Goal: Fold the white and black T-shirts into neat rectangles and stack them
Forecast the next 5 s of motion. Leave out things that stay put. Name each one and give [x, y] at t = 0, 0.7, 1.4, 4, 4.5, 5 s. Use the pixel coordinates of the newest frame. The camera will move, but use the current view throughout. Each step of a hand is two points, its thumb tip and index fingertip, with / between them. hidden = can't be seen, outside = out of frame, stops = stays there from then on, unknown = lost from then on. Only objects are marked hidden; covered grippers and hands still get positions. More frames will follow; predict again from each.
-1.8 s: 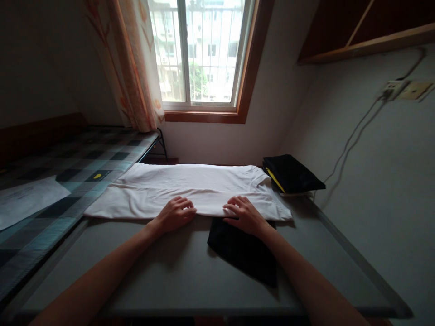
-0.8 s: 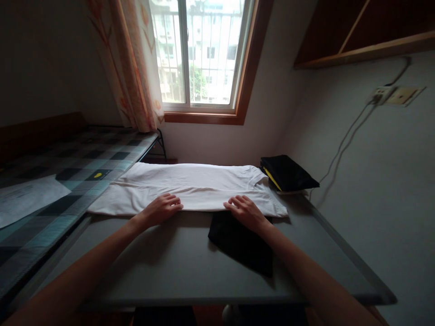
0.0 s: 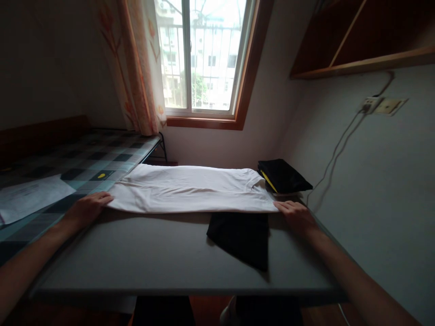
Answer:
white T-shirt: [195, 189] [194, 194] [193, 202] [189, 204] stops
left hand: [103, 200]/[114, 201] [78, 209]/[91, 212] unknown
right hand: [286, 209]/[274, 204] [304, 213]/[288, 209] [298, 217]/[286, 219] [244, 162]/[242, 163] unknown

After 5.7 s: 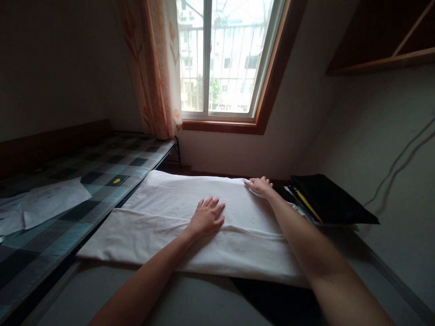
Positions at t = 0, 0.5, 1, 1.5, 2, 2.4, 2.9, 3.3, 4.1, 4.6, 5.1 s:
left hand: [223, 218]/[225, 206] [223, 218]/[225, 206] [223, 218]/[225, 209] [223, 217]/[224, 209] [223, 217]/[225, 208] [223, 217]/[225, 206] [223, 217]/[225, 206] [216, 200]/[218, 195] unknown
right hand: [244, 180]/[250, 181] [249, 161]/[252, 159] [257, 198]/[255, 200] [263, 198]/[266, 192] [272, 180]/[271, 184] [274, 185]/[277, 179] [274, 194]/[270, 185] [275, 191]/[272, 186] [277, 191]/[275, 187] [279, 193]/[272, 189] [275, 193]/[273, 186]

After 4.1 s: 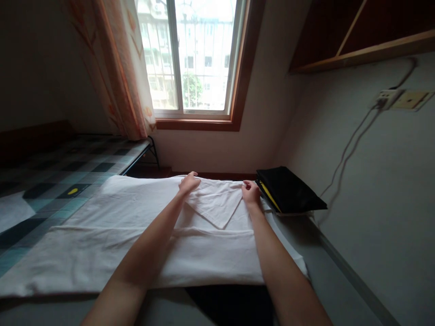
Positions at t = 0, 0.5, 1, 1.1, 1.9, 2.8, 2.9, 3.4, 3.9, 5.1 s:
right hand: [244, 186]/[243, 182] [246, 187]/[240, 185] [243, 189]/[242, 181] [241, 188]/[242, 181] [225, 190]/[230, 183] stops

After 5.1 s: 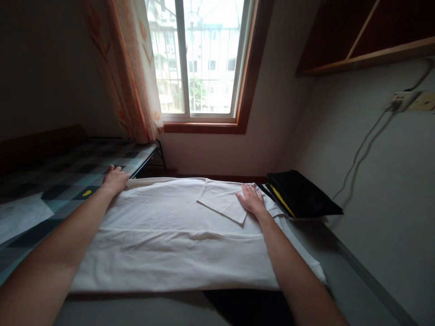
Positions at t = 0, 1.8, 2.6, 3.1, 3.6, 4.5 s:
white T-shirt: [187, 233] [184, 230] [183, 239] [180, 241] [182, 242] [186, 240]
left hand: [123, 182]/[125, 185] [116, 187]/[118, 185] [76, 229]/[93, 220] [71, 232]/[88, 219] [74, 240]/[91, 236] [161, 222]/[168, 214]
right hand: [237, 193]/[242, 186] [250, 179]/[248, 181] [281, 225]/[275, 226] [284, 231]/[281, 232] [287, 233]/[281, 231] [225, 224]/[223, 213]

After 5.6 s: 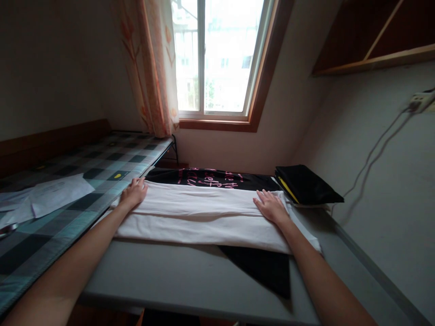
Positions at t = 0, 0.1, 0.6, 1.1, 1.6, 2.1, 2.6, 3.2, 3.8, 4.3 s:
white T-shirt: [205, 215] [205, 214] [203, 214] [202, 214] [202, 214] [201, 213] [202, 213] [201, 213] [201, 213] [199, 205]
black T-shirt with pink print: [262, 267] [262, 267] [262, 267] [262, 267] [262, 267] [262, 267] [262, 267] [262, 267] [262, 267] [259, 253]
left hand: [146, 184]/[144, 179] [144, 184]/[143, 179] [142, 184]/[139, 182] [143, 184]/[140, 184] [138, 183]/[133, 182] [133, 182]/[126, 179] [135, 184]/[130, 182] [136, 184]/[131, 182] [133, 182]/[129, 182] [128, 174]/[125, 173]
right hand: [254, 199]/[257, 191] [255, 199]/[258, 192] [276, 198]/[279, 196] [275, 199]/[287, 203] [275, 195]/[280, 190] [267, 191]/[274, 191] [272, 196]/[274, 190] [282, 194]/[285, 195] [282, 199]/[286, 200] [283, 184]/[287, 185]

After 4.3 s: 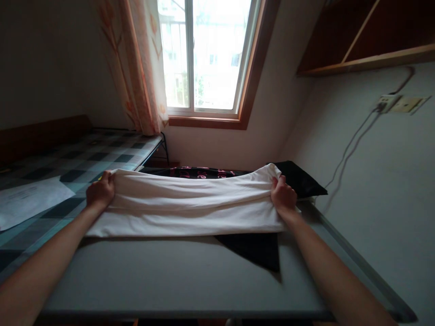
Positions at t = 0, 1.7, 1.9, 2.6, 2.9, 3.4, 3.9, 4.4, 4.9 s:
white T-shirt: [193, 205] [193, 193] [197, 192] [219, 192] stops
black T-shirt with pink print: [254, 248] [244, 223] stops
right hand: [274, 180]/[278, 181] [251, 186]/[252, 183] [249, 189]/[249, 186] [250, 192]/[248, 187] [250, 193]/[248, 188] [248, 194]/[247, 188] stops

